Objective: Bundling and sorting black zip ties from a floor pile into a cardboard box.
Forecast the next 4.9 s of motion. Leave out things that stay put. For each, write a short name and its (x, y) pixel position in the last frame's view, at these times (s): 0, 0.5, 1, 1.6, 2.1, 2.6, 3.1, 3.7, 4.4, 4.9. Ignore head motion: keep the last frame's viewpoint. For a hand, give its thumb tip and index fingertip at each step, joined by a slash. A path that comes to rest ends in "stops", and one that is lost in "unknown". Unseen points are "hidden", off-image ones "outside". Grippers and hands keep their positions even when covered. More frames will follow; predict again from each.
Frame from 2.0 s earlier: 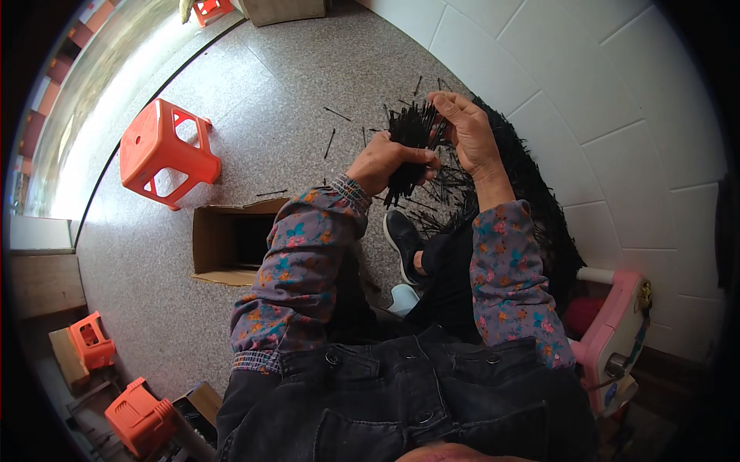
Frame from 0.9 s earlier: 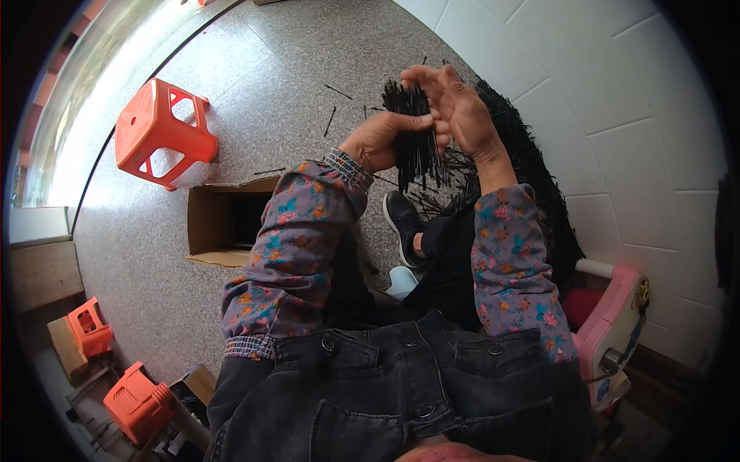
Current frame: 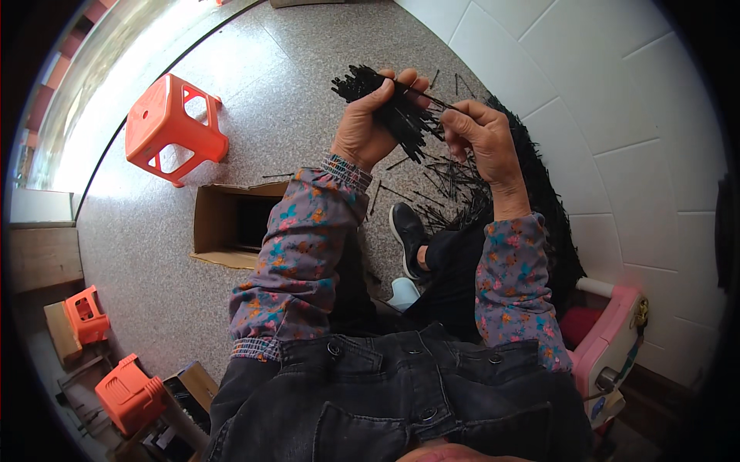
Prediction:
bundle of black zip ties: (387, 106) (389, 110) (410, 136) (424, 158) (387, 118) (402, 120) (416, 102) (395, 104) (373, 96) (240, 213)
left hand: (388, 82)/(391, 71) (389, 82)/(397, 79) (425, 111)/(435, 121) (444, 148)/(453, 155) (387, 90)/(398, 91) (418, 102)/(427, 102) (440, 129)/(433, 122) (407, 94)/(408, 101) (393, 89)/(394, 93) (249, 227)/(241, 229)
right hand: (447, 115)/(446, 122) (444, 108)/(446, 108) (478, 97)/(475, 114) (463, 97)/(420, 105) (436, 104)/(419, 113) (393, 148)/(391, 158) (426, 123)/(431, 115) (422, 132)/(426, 108) (447, 88)/(423, 92) (450, 91)/(426, 95)

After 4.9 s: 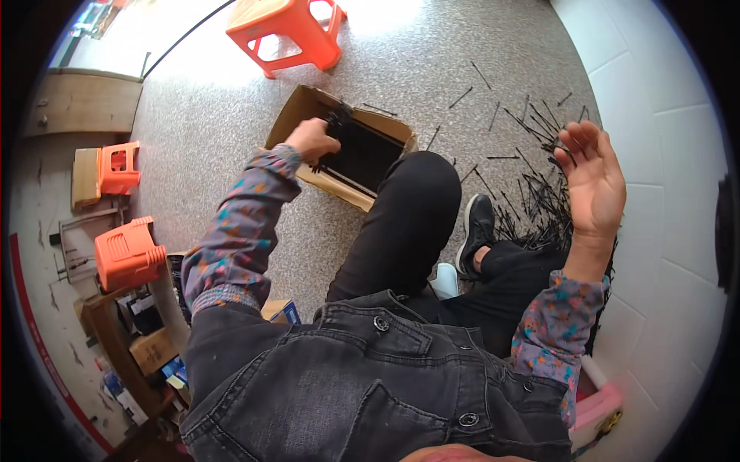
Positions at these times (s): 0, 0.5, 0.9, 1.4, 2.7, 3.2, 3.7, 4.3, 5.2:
left hand: (335, 148)/(323, 146) (302, 163)/(303, 168) (330, 156)/(322, 153) (332, 158)/(322, 152) (441, 78)/(420, 75) (553, 171)/(543, 162) (563, 207)/(562, 192) (563, 199)/(558, 186) (600, 173)/(594, 118)
right hand: (607, 137)/(584, 126) (602, 140)/(579, 136) (587, 138)/(570, 142) (549, 146)/(540, 151) (651, 297)/(662, 275) (522, 272)/(519, 277) (533, 242)/(536, 264) (547, 275)/(548, 281) (612, 195)/(616, 202)

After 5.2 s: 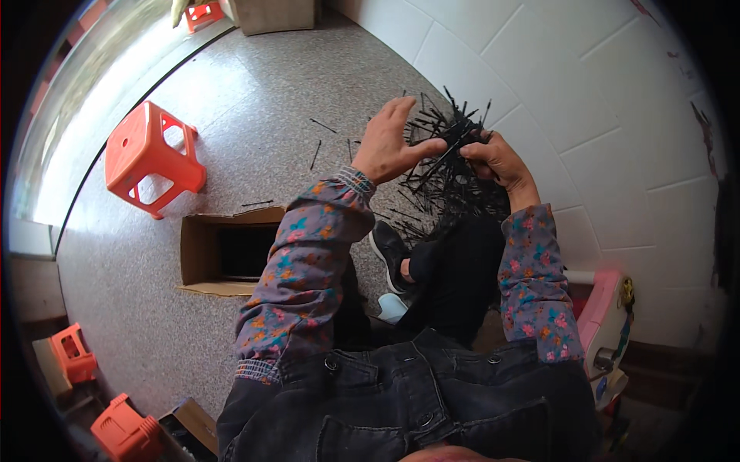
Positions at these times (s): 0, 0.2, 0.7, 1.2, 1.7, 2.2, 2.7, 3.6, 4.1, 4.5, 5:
bundle of black zip ties: (453, 141) (435, 135) (409, 127) (399, 131) (394, 135) (405, 140) (401, 134) (394, 135) (415, 160) (413, 160) (366, 125)
left hand: (439, 140)/(412, 103) (432, 149)/(404, 109) (429, 145)/(426, 148) (409, 147)/(416, 138) (398, 155)/(416, 137) (406, 164)/(424, 147) (403, 155)/(415, 145) (404, 123)/(405, 143) (429, 143)/(429, 165) (428, 143)/(430, 165) (364, 91)/(377, 106)
right hand: (465, 148)/(473, 149) (439, 139)/(445, 144) (413, 120)/(416, 135) (414, 132)/(415, 136) (429, 126)/(431, 136) (453, 95)/(441, 106) (416, 119)/(427, 134) (407, 134)/(415, 135) (466, 86)/(437, 91) (443, 91)/(414, 114) (420, 107)/(390, 130)

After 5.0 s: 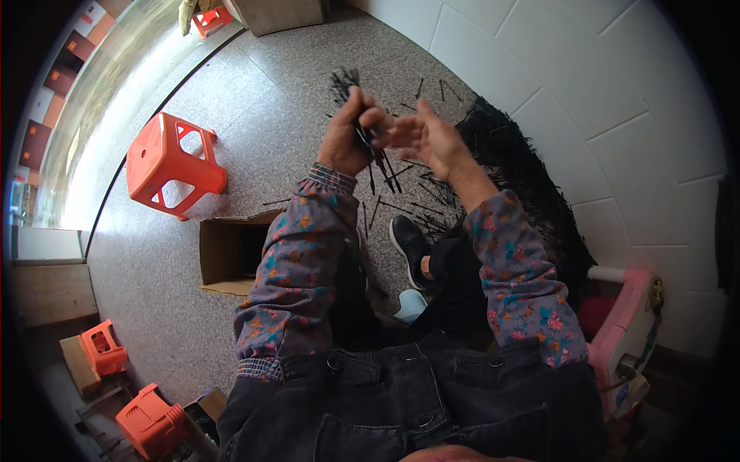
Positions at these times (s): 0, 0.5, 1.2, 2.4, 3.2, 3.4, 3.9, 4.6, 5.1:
bundle of black zip ties: (363, 125) (362, 123) (382, 123) (373, 132) (360, 129) (343, 125) (357, 126) (333, 120) (315, 131)
small bunch of black zip ties: hidden hidden hidden hidden hidden hidden hidden (366, 146) (392, 107)
left hand: (358, 89)/(373, 104) (366, 93)/(375, 102) (396, 108)/(398, 106) (372, 101)/(393, 104) (334, 86)/(353, 101) (311, 86)/(331, 98) (332, 91)/(349, 101) (298, 92)/(318, 94) (294, 96)/(303, 101)
right hand: (425, 99)/(397, 125) (402, 128)/(368, 140) (410, 121)/(383, 120) (368, 149)/(371, 160) (366, 164)/(382, 169) (369, 167)/(383, 172) (372, 144)/(380, 163) (372, 145)/(374, 165) (410, 120)/(411, 140)

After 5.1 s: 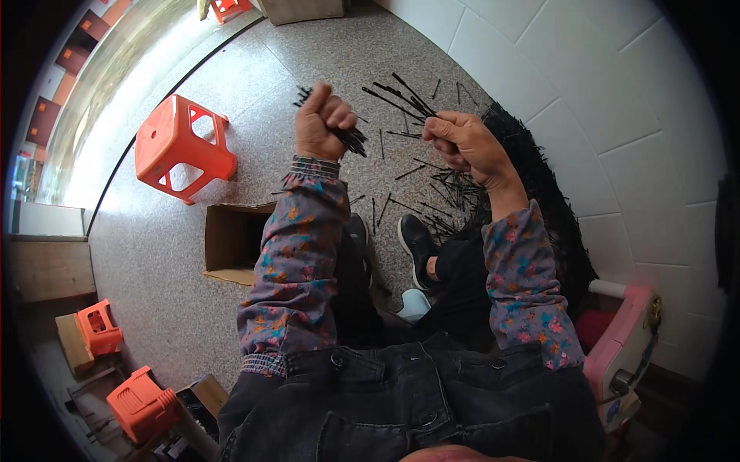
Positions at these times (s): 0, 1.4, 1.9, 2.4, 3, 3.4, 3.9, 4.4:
bundle of black zip ties: (333, 122) (348, 120) (391, 160) (396, 160) (405, 157) (423, 168) (415, 163) (377, 121)
small bunch of black zip ties: (414, 104) (415, 106) (417, 140) (442, 149) hidden hidden hidden hidden
left hand: (314, 85)/(324, 91) (347, 81)/(357, 89) (418, 133)/(416, 153) (422, 151)/(429, 156) (429, 137)/(439, 145) (443, 150)/(456, 160) (429, 134)/(443, 142) (367, 89)/(379, 83)
right hand: (431, 119)/(431, 139) (430, 120)/(429, 140) (431, 151)/(436, 168) (445, 136)/(445, 145) (489, 87)/(478, 98) (492, 82)/(469, 92) (457, 90)/(416, 104) (435, 106)/(418, 116)

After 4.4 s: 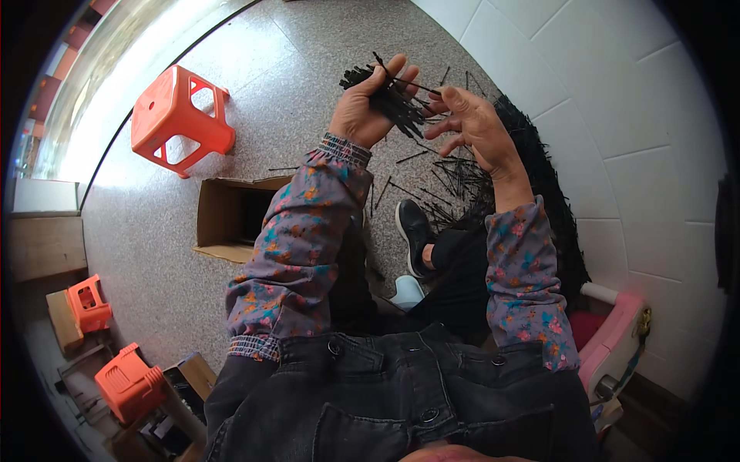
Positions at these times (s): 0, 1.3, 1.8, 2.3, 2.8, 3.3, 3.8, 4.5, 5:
bundle of black zip ties: (386, 100) (380, 93) (383, 95) (416, 139) (429, 153) (401, 109) (406, 109) (392, 102) (384, 101)
left hand: (379, 67)/(392, 62) (361, 63)/(374, 63) (359, 64)/(372, 64) (434, 110)/(450, 123) (449, 134)/(463, 145) (400, 77)/(416, 76) (398, 74)/(410, 73) (377, 72)/(387, 71) (360, 64)/(372, 64)
right hand: (449, 89)/(430, 99) (401, 127)/(414, 120) (422, 119)/(434, 123) (471, 119)/(481, 120) (486, 75)/(459, 74) (471, 79)/(432, 95) (429, 103)/(414, 123) (429, 114)/(430, 112) (418, 135)/(420, 132)

